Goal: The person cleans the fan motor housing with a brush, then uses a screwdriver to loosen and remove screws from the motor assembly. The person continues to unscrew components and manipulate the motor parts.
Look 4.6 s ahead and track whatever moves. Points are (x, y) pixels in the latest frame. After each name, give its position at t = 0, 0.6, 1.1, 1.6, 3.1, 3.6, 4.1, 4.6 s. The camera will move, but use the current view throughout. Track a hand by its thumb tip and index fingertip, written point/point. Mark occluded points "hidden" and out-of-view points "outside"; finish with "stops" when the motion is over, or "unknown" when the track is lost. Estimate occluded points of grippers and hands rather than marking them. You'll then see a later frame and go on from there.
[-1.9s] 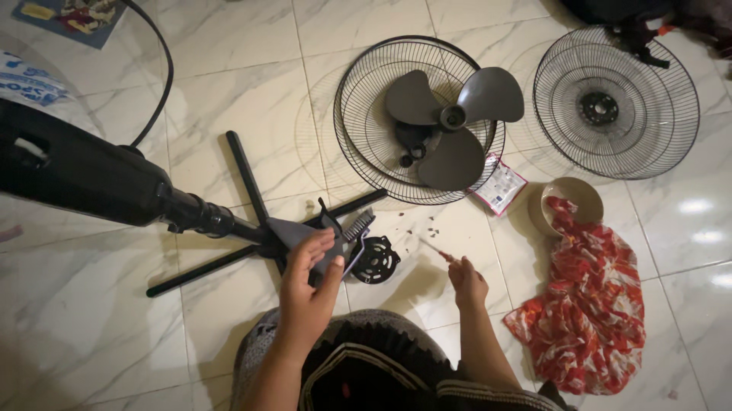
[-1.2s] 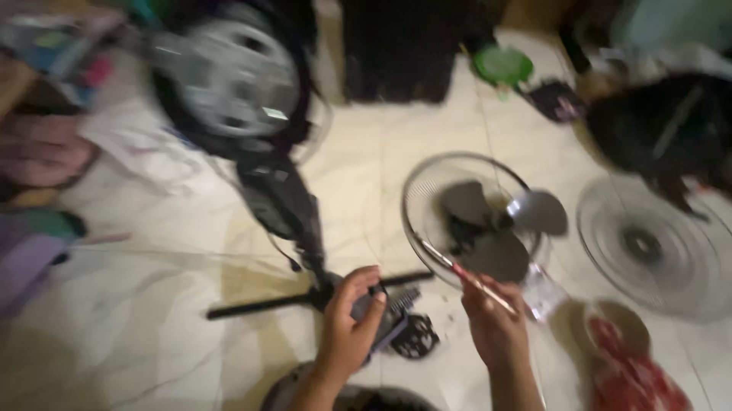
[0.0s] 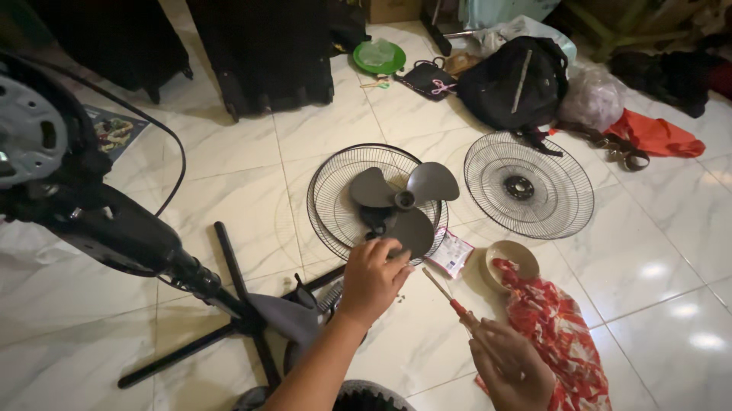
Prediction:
red-handled screwdriver: (461, 312) (449, 287) (338, 263) (141, 208) (98, 210) (79, 225) (97, 246) (123, 236)
left hand: (407, 268)/(410, 257) (369, 271)/(371, 244) (108, 258)/(76, 245) (118, 220)/(42, 189) (153, 214)/(22, 187) (157, 215)/(35, 184) (158, 209)/(21, 185) (158, 211)/(34, 182)
right hand: (474, 347)/(489, 330) (424, 314)/(423, 297) (366, 271)/(361, 259) (165, 207)/(171, 200) (102, 202)/(118, 186) (89, 247)/(86, 224) (105, 249)/(118, 235) (131, 240)/(143, 225)

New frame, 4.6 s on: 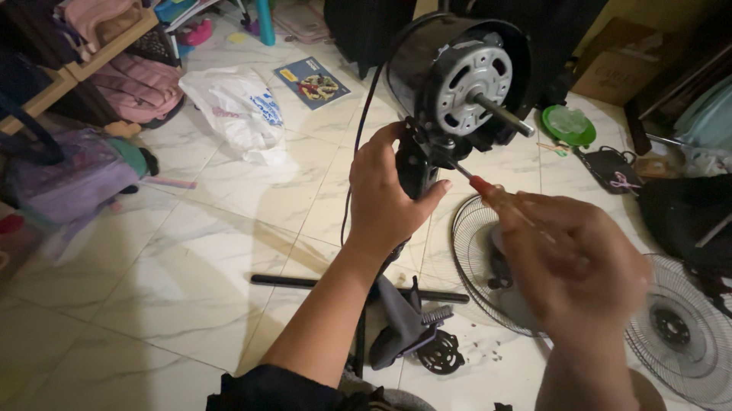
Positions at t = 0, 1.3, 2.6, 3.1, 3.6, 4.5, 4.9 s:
red-handled screwdriver: (503, 202) (517, 198) (510, 194) (496, 179) (514, 185) (543, 212) (571, 297)
left hand: (446, 183)/(403, 124) (443, 185)/(398, 126) (442, 182)/(400, 127) (443, 183)/(400, 125) (441, 183)/(400, 127) (433, 221)/(415, 184) (452, 278)/(440, 244)
right hand: (511, 208)/(525, 202) (552, 193)/(555, 194) (529, 205)/(538, 202) (509, 181)/(517, 184) (558, 189)/(557, 193) (598, 209)/(593, 222) (630, 299)/(613, 299)

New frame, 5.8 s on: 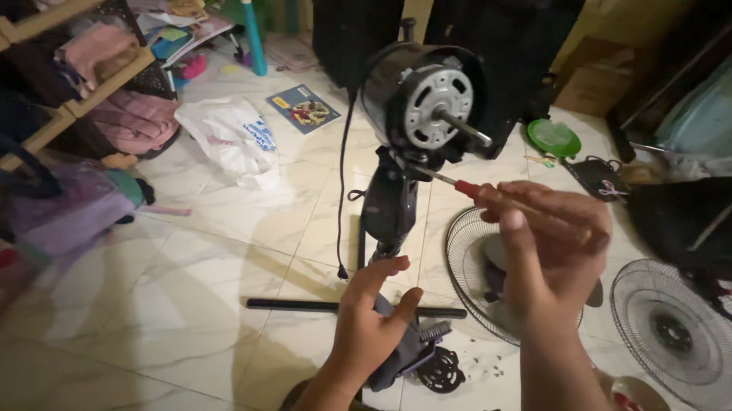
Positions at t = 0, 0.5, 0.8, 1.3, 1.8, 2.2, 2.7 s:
red-handled screwdriver: (492, 198) (486, 178) (530, 183) (499, 191) (509, 216) (538, 282) (506, 391)
left hand: (416, 292)/(402, 262) (401, 293)/(386, 263) (402, 292)/(388, 264) (404, 292)/(389, 263) (407, 297)/(394, 267) (419, 311)/(409, 283) (398, 369)/(385, 346)
right hand: (512, 213)/(536, 201) (471, 184)/(493, 162) (544, 184)/(575, 157) (486, 193)/(505, 175) (510, 223)/(527, 207) (578, 291)/(572, 285) (534, 401)/(509, 381)

